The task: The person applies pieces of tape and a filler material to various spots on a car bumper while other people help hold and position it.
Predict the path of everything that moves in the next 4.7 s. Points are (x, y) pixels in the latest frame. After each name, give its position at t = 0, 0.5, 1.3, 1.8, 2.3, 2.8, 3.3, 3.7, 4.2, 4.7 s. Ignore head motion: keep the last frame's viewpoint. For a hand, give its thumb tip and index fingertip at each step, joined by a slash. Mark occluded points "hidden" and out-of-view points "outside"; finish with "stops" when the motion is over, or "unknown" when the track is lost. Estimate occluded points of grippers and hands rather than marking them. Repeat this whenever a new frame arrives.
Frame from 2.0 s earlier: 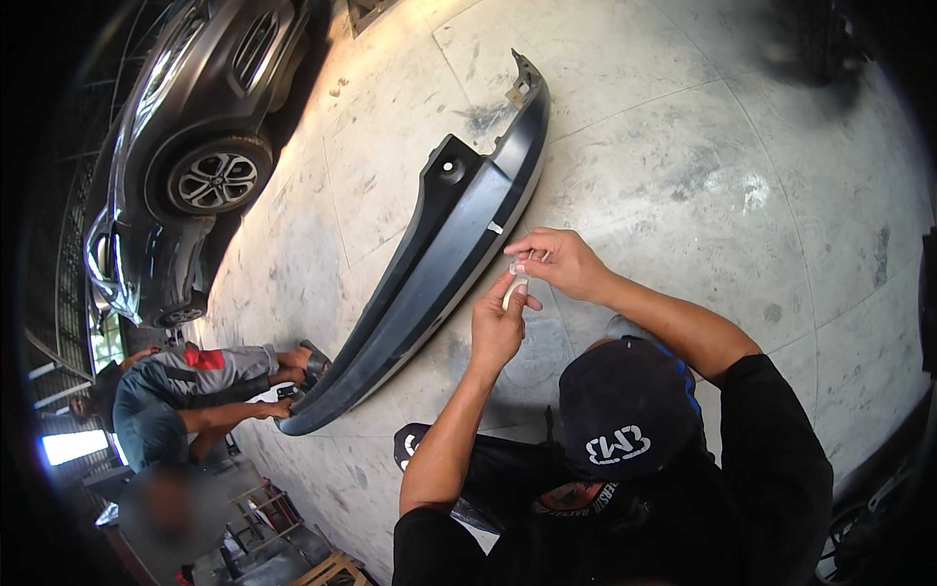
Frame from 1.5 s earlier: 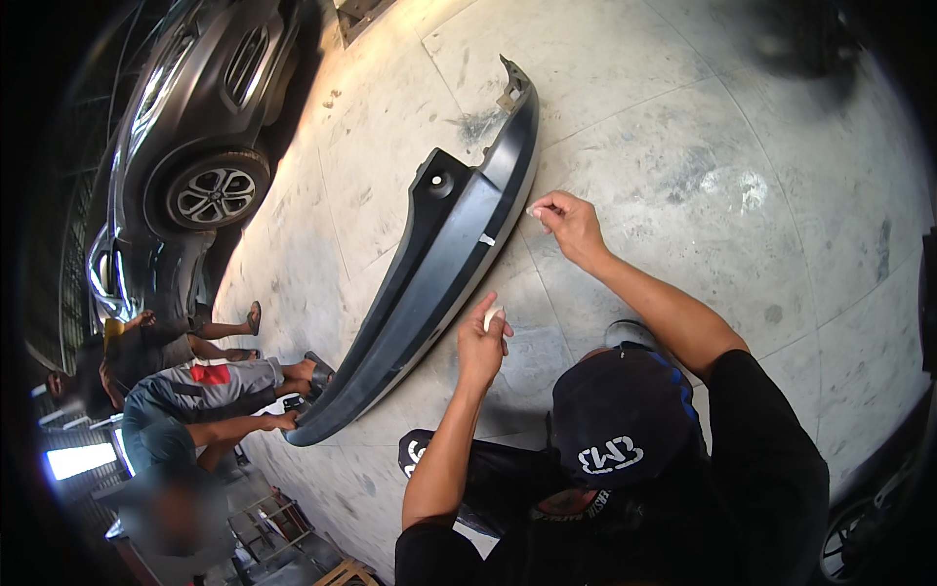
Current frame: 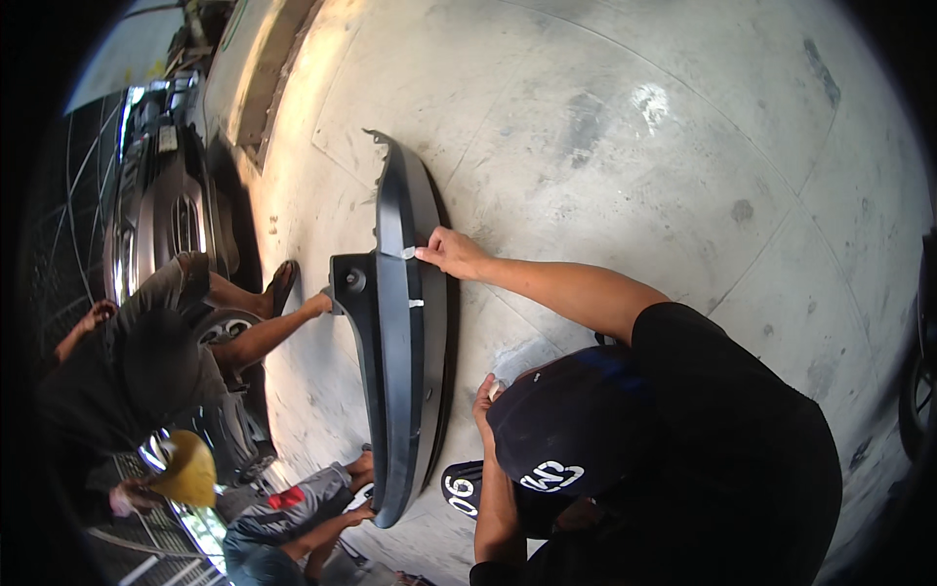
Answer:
masking tape roll: (496, 390) (485, 352) (489, 354) (388, 474) (415, 468) (409, 481) outside outside (441, 478) (453, 489)
gray sandpaper sheet: hidden (221, 503) (221, 503) (325, 492) (392, 496) (420, 514) (486, 492) (519, 508) (542, 463) (542, 463)
left hand: (499, 392)/(490, 379) (499, 354)/(462, 342) (495, 361)/(475, 343) (391, 475)/(378, 469) (415, 468)/(400, 460) (415, 483)/(396, 480) outside outside (452, 476)/(426, 462) (462, 489)/(435, 477)
right hand: (411, 259)/(430, 261) (490, 349)/(482, 339) (433, 326)/(419, 314) (362, 393)/(353, 386) (460, 358)/(450, 344) (475, 440)/(473, 432) (478, 467)/(474, 462) (504, 485)/(498, 479) (482, 442)/(470, 428) (453, 482)/(449, 477)

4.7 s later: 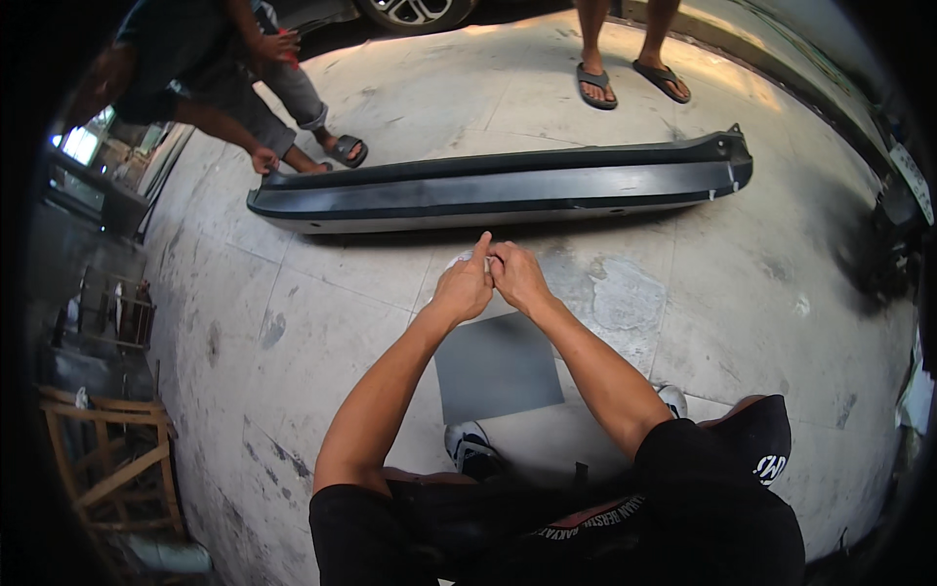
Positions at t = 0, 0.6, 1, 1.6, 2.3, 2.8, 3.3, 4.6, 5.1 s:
masking tape roll: (471, 265) (458, 279) (452, 274) (422, 292) (395, 293) (403, 292) (412, 275) stops
small white tape piece: hidden hidden hidden (413, 281) (338, 201) stops
left hand: (482, 277)/(481, 235) (462, 295)/(459, 260) (461, 289)/(458, 258) (422, 271)/(431, 280) (397, 285)/(405, 287) (404, 289)/(411, 286) (416, 279)/(402, 252) (410, 279)/(418, 282) (409, 283)/(406, 275)
right hand: (491, 261)/(490, 255) (472, 269)/(470, 267) (466, 267)/(467, 263) (429, 272)/(431, 271) (345, 194)/(347, 190) (350, 191)/(353, 188) (414, 271)/(409, 266) (501, 191)/(501, 189) (508, 201)/(515, 192)

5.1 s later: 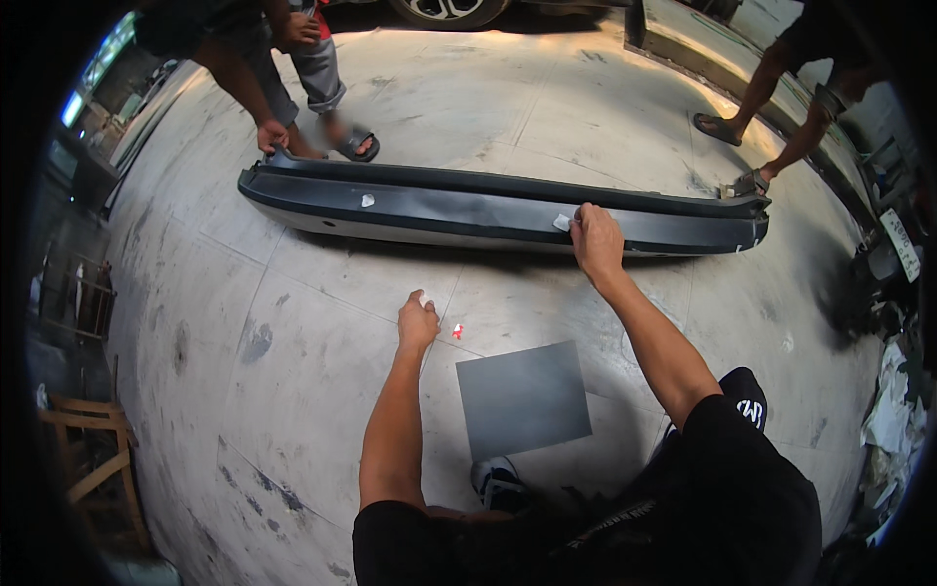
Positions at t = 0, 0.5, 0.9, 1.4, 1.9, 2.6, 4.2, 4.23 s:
masking tape roll: (425, 303) (395, 312) (405, 313) (424, 303) (416, 364) (360, 330) (393, 277) (407, 277)
dark car bumper: (501, 214) (501, 214) (470, 194) (480, 194) (488, 234) stops
gray sandpaper sheet: (523, 400) (523, 400) (523, 400) (523, 400) (518, 407) (608, 327) (581, 388) (581, 388)
left hand: (425, 305)/(418, 296) (413, 308)/(406, 288) (421, 310)/(417, 292) (433, 307)/(430, 290) (423, 364)/(427, 348) (368, 327)/(363, 309) (395, 300)/(409, 249) (409, 301)/(424, 248)
right hand: (559, 232)/(569, 224) (511, 245)/(501, 172) (519, 225)/(512, 153) (528, 217)/(540, 162) (544, 400)/(549, 360) (649, 313)/(632, 302) (499, 284)/(490, 260) (477, 284)/(468, 261)

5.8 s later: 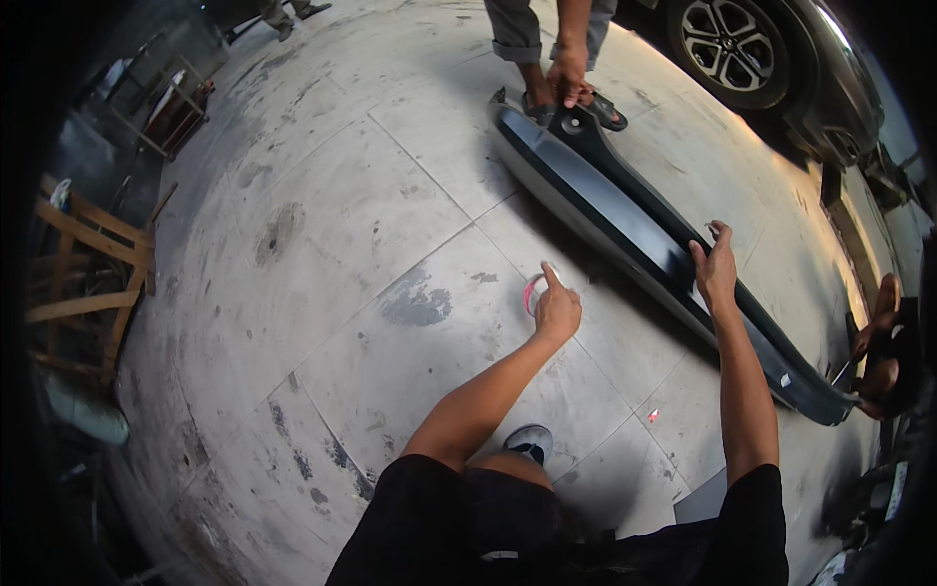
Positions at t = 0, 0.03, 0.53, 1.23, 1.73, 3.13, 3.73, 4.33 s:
masking tape roll: (539, 294) (535, 285) (500, 188) (572, 272) (593, 280) (591, 270) (590, 263) (574, 251)
dark car bumper: (671, 274) (674, 272) (670, 273) (685, 294) (683, 301) (691, 277) (695, 287) (689, 248)
small white tape piece: (714, 230) (716, 228) (685, 221) (695, 219) (701, 226) (674, 272) (783, 374) (797, 342)
left hand: (573, 293)/(543, 268) (569, 284)/(534, 258) (537, 149)/(503, 156) (566, 232)/(568, 244) (549, 242)/(579, 242) (559, 220)/(588, 224) (561, 211)/(591, 220) (550, 193)/(576, 213)
right hand: (698, 244)/(718, 225) (696, 240)/(716, 220) (672, 217)/(691, 214) (679, 215)/(694, 217) (688, 220)/(701, 225) (668, 307)/(677, 272) (761, 368)/(787, 375) (774, 336)/(802, 345)

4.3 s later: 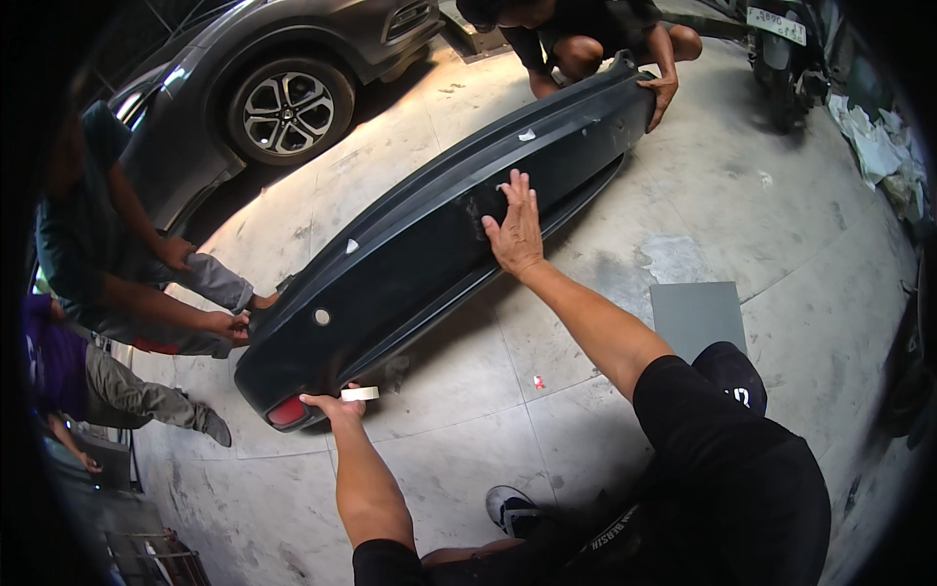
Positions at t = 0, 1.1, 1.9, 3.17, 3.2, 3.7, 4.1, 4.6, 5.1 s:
masking tape roll: (359, 393) (356, 391) (356, 394) (366, 384) (365, 385) (367, 381) (409, 360) (424, 322) (420, 330)
dark car bumper: (436, 246) (434, 245) (445, 226) (441, 237) (440, 237) (447, 234) stops
small white tape piece: (502, 188) (562, 159) (585, 112) (399, 263) (399, 263) (408, 266) stops
left hand: (298, 398)/(330, 376) (295, 392)/(329, 377) (296, 393)/(328, 377) (303, 388)/(333, 370) (304, 386)/(334, 369) (307, 385)/(341, 367) (421, 364)/(399, 341) (433, 327)/(399, 303) (425, 327)/(425, 329)
right hand: (486, 220)/(504, 183) (547, 175)/(567, 157) (574, 134)/(587, 112) (404, 256)/(408, 249) (405, 254)/(410, 247) (425, 282)/(430, 281) (415, 308)/(418, 302) (420, 312)/(418, 309) (429, 326)/(431, 322)

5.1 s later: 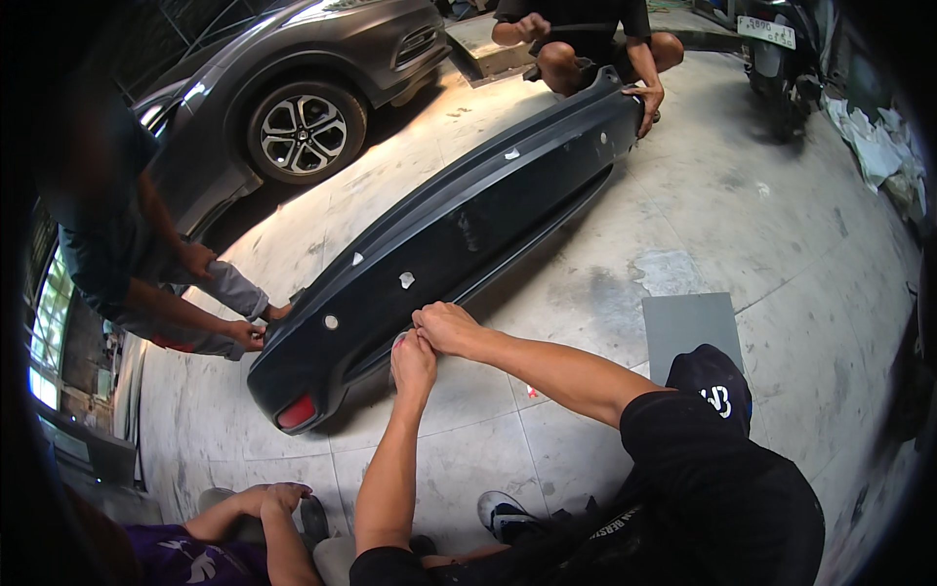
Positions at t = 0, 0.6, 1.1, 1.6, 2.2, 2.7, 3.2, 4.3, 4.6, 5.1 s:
masking tape roll: (416, 335) (442, 311) (448, 364) (430, 329) (424, 339) (430, 334) (428, 336) (414, 351) (482, 318) (597, 293)
dark car bumper: (447, 252) (447, 252) (447, 252) (434, 218) (430, 223) (439, 226) (433, 223) (429, 222) (430, 213) (430, 213)
small white tape piece: (406, 278) (406, 278) (406, 278) (406, 278) (406, 278) (380, 248) (368, 271) (363, 262) stops
small white tape piece: hidden (518, 217) (540, 187) (517, 153) stops
left hand: (421, 333)/(422, 336) (445, 314)/(445, 298) (444, 324)/(426, 345) (375, 320)/(407, 304) (374, 340)/(409, 319) (385, 331)/(417, 313) (387, 330)/(418, 315) (378, 330)/(403, 329) (490, 323)/(476, 297) (604, 297)/(582, 264)
right hand: (423, 332)/(426, 329) (519, 213)/(517, 215) (542, 186)/(544, 172) (517, 150)/(520, 148) (520, 146)/(530, 138) (394, 241)/(390, 233) (382, 267)/(384, 261) (545, 311)/(539, 301) (589, 316)/(581, 300) (603, 280)/(599, 280)

